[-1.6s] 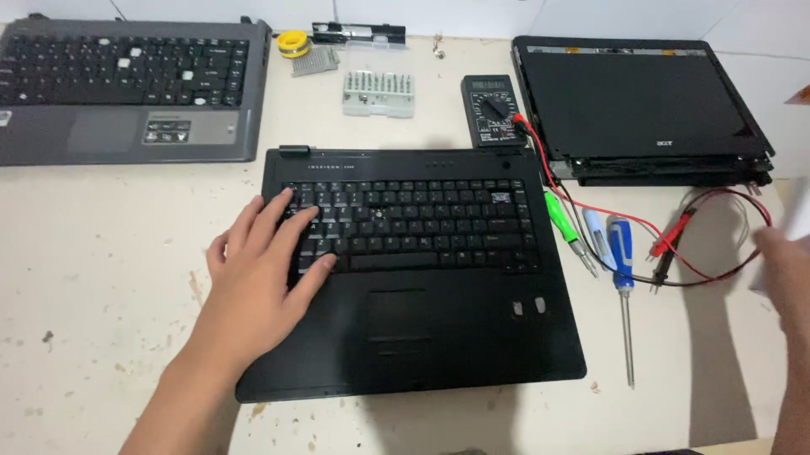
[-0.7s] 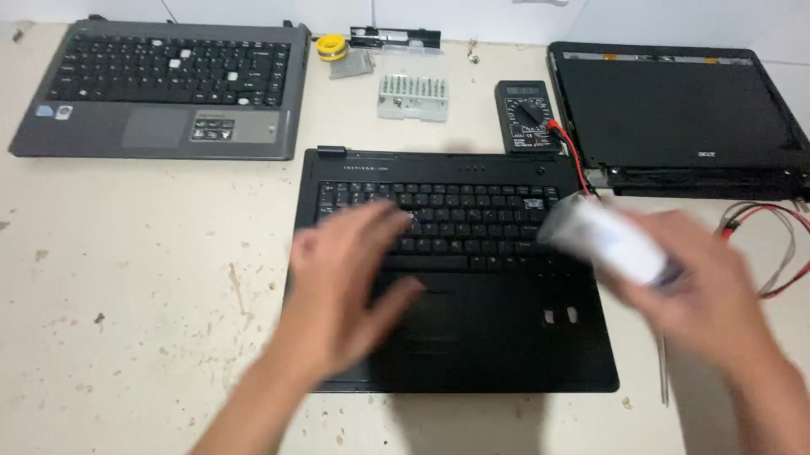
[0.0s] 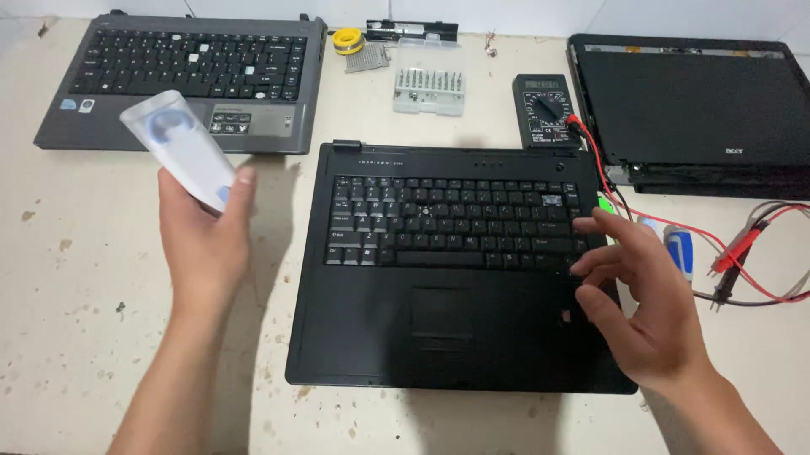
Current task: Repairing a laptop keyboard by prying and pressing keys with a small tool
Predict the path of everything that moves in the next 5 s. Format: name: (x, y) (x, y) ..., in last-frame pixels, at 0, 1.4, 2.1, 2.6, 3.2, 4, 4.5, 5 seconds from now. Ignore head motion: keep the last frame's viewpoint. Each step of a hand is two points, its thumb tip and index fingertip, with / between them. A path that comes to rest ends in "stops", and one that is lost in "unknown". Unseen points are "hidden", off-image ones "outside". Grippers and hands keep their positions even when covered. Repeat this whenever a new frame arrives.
white translucent mist sprayer: (185, 152) (191, 186) stops
left hand: (245, 172)/(215, 174) (387, 266)/(385, 250) (389, 270)/(388, 249) (390, 268)/(390, 251) (392, 252)/(363, 211) (400, 253)/(368, 212) (402, 254)/(368, 213) (395, 251)/(371, 217)
right hand: (587, 284)/(597, 216) (429, 403)/(415, 332) (451, 384)/(456, 350) (438, 399)/(423, 354) (515, 272)/(531, 230) (501, 275)/(529, 227) (501, 275)/(528, 229) (516, 265)/(534, 246)

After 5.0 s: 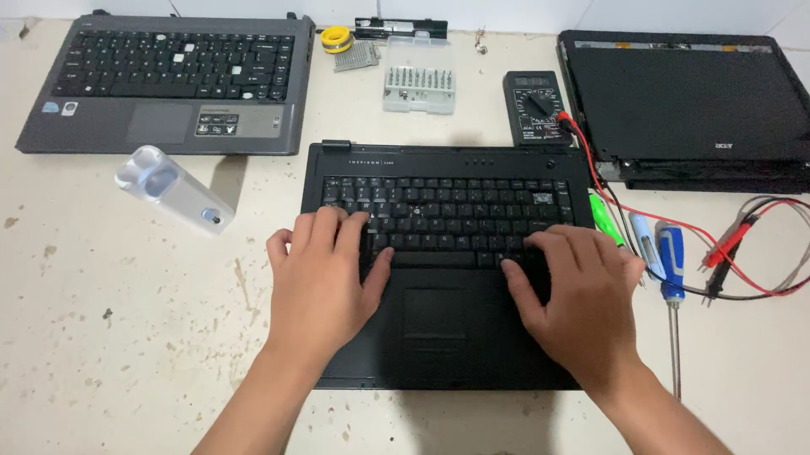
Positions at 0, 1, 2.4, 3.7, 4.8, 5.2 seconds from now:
left hand: (388, 253)/(363, 218) (410, 263)/(404, 229) (416, 257)/(409, 232) (410, 251)/(393, 255) (408, 259)/(396, 243) (411, 257)/(399, 239)
right hand: (510, 264)/(528, 245) (467, 273)/(472, 233) (448, 256)/(449, 242) (456, 259)/(460, 236) (454, 253)/(455, 228) (444, 259)/(439, 227)

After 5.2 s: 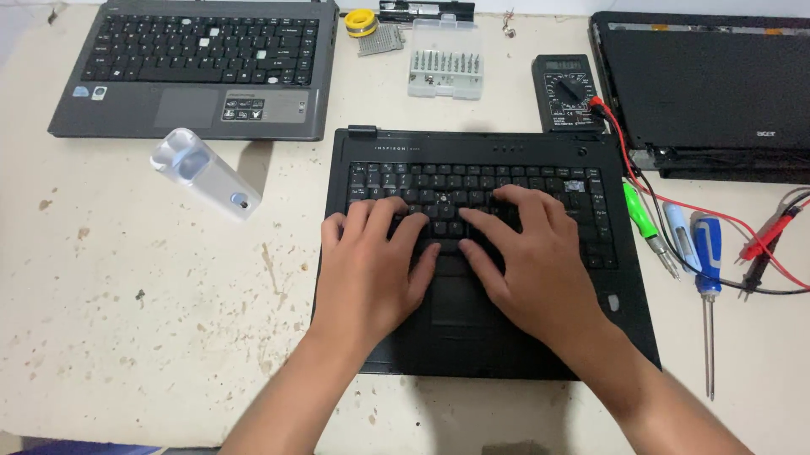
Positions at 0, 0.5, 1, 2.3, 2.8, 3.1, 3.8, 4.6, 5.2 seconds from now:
green-handled precision screwdriver: (645, 224) (645, 224) (645, 224) (645, 224) (645, 224) (645, 224) (645, 224) (649, 225) (682, 187)
left hand: (435, 242)/(423, 224) (444, 246)/(437, 227) (424, 236)/(417, 215) (422, 240)/(417, 220) (450, 255)/(449, 243) (449, 255)/(446, 247) (393, 217)/(396, 198) (410, 239)/(409, 218) (443, 247)/(441, 211)
right hand: (468, 246)/(463, 213) (482, 240)/(499, 240) (486, 243)/(496, 222) (503, 266)/(492, 238) (506, 278)/(491, 254) (509, 273)/(496, 249) (718, 231)/(722, 238) (654, 252)/(665, 244) (719, 219)/(713, 232)

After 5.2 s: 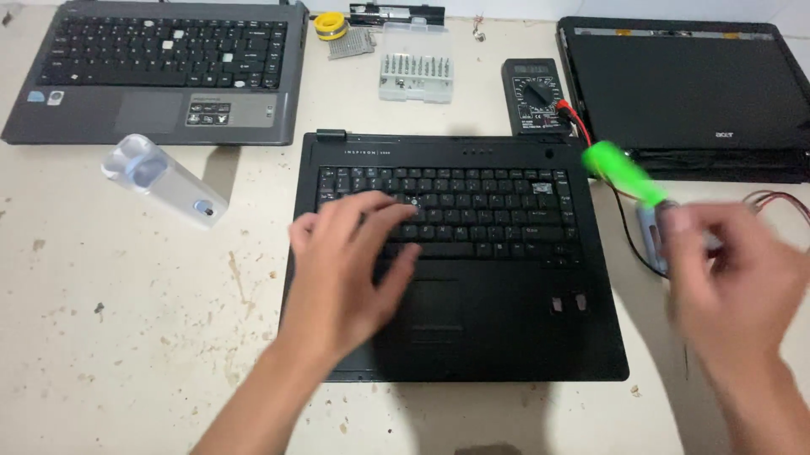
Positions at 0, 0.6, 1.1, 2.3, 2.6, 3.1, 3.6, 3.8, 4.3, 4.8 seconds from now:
green-handled precision screwdriver: (639, 185) (460, 313) (405, 239) (389, 230) (393, 230) (387, 229) (389, 233) (388, 232) (386, 231) (375, 228)
small metal screwdriver bit: hidden hidden hidden hidden hidden hidden hidden (409, 66) (410, 50) (450, 191)
left hand: (414, 247)/(411, 212) (478, 315)/(490, 302) (430, 262)/(435, 247) (431, 263)/(426, 261) (434, 264)/(430, 259) (431, 263)/(422, 264) (435, 270)/(428, 266) (435, 268)/(428, 264) (432, 264)/(425, 264) (424, 246)/(430, 231)
right hand: (678, 215)/(674, 227) (533, 296)/(547, 334) (487, 87)/(517, 111) (450, 62)/(452, 70) (428, 39)/(413, 44) (432, 57)/(418, 69) (427, 51)/(423, 63) (412, 60)/(428, 73) (414, 33)/(425, 55) (468, 170)/(457, 187)

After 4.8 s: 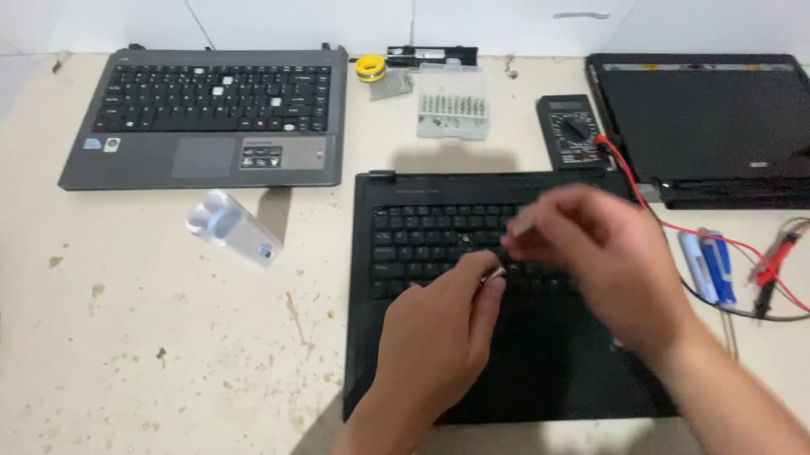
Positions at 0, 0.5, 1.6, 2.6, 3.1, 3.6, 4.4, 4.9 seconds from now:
green-handled precision screwdriver: (483, 281) (544, 332) (622, 256) (598, 235) (609, 236) (534, 281) (534, 271) (522, 284)
small metal screwdriver bit: (516, 230) (570, 324) (547, 284) (538, 274) (541, 272) hidden hidden hidden
left hand: (497, 286)/(497, 269) (552, 336)/(555, 334) (498, 311)/(503, 290) (499, 308)/(501, 276) (492, 285)/(498, 273) (490, 292)/(500, 268) (428, 288)/(436, 256) (426, 287)/(436, 257)
right hand: (537, 211)/(522, 226) (586, 321)/(575, 321) (582, 255)/(594, 255) (562, 242)/(570, 243) (574, 239)/(577, 241) (525, 297)/(525, 285) (517, 298)/(526, 274) (519, 297)/(511, 274)

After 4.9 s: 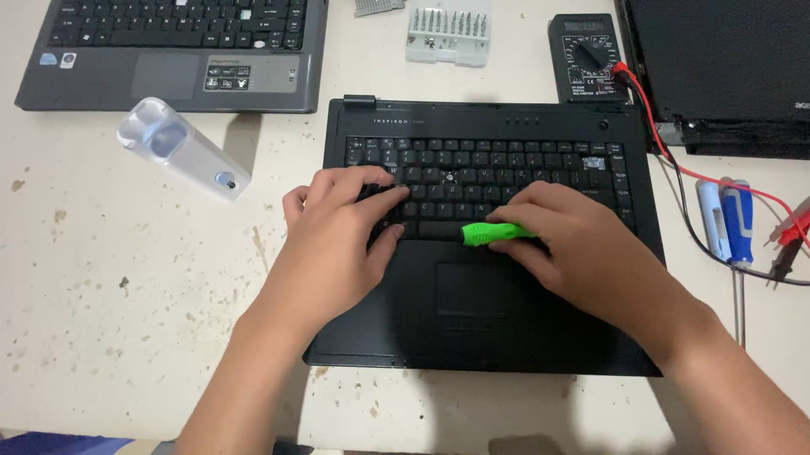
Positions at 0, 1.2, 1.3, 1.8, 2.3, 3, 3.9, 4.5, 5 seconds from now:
green-handled precision screwdriver: (501, 233) (517, 228) (520, 227) (638, 136) (626, 189) (603, 204) (611, 198) (515, 241) (478, 193)
small metal screwdriver bit: hidden hidden hidden hidden (527, 219) (524, 218) (515, 210) (438, 219) (430, 229)
left hand: (394, 231)/(407, 199) (408, 230)/(425, 210) (435, 237)/(441, 213) (466, 227)/(465, 216) (468, 230)/(468, 216) (467, 229)/(466, 216) (433, 215)/(448, 199) (407, 222)/(405, 187) (411, 224)/(405, 190)
right hand: (496, 246)/(490, 222) (501, 237)/(495, 215) (500, 239)/(493, 214) (599, 153)/(568, 161) (590, 184)/(607, 182) (574, 204)/(580, 203) (591, 190)/(591, 188) (491, 243)/(484, 226) (456, 215)/(454, 220)

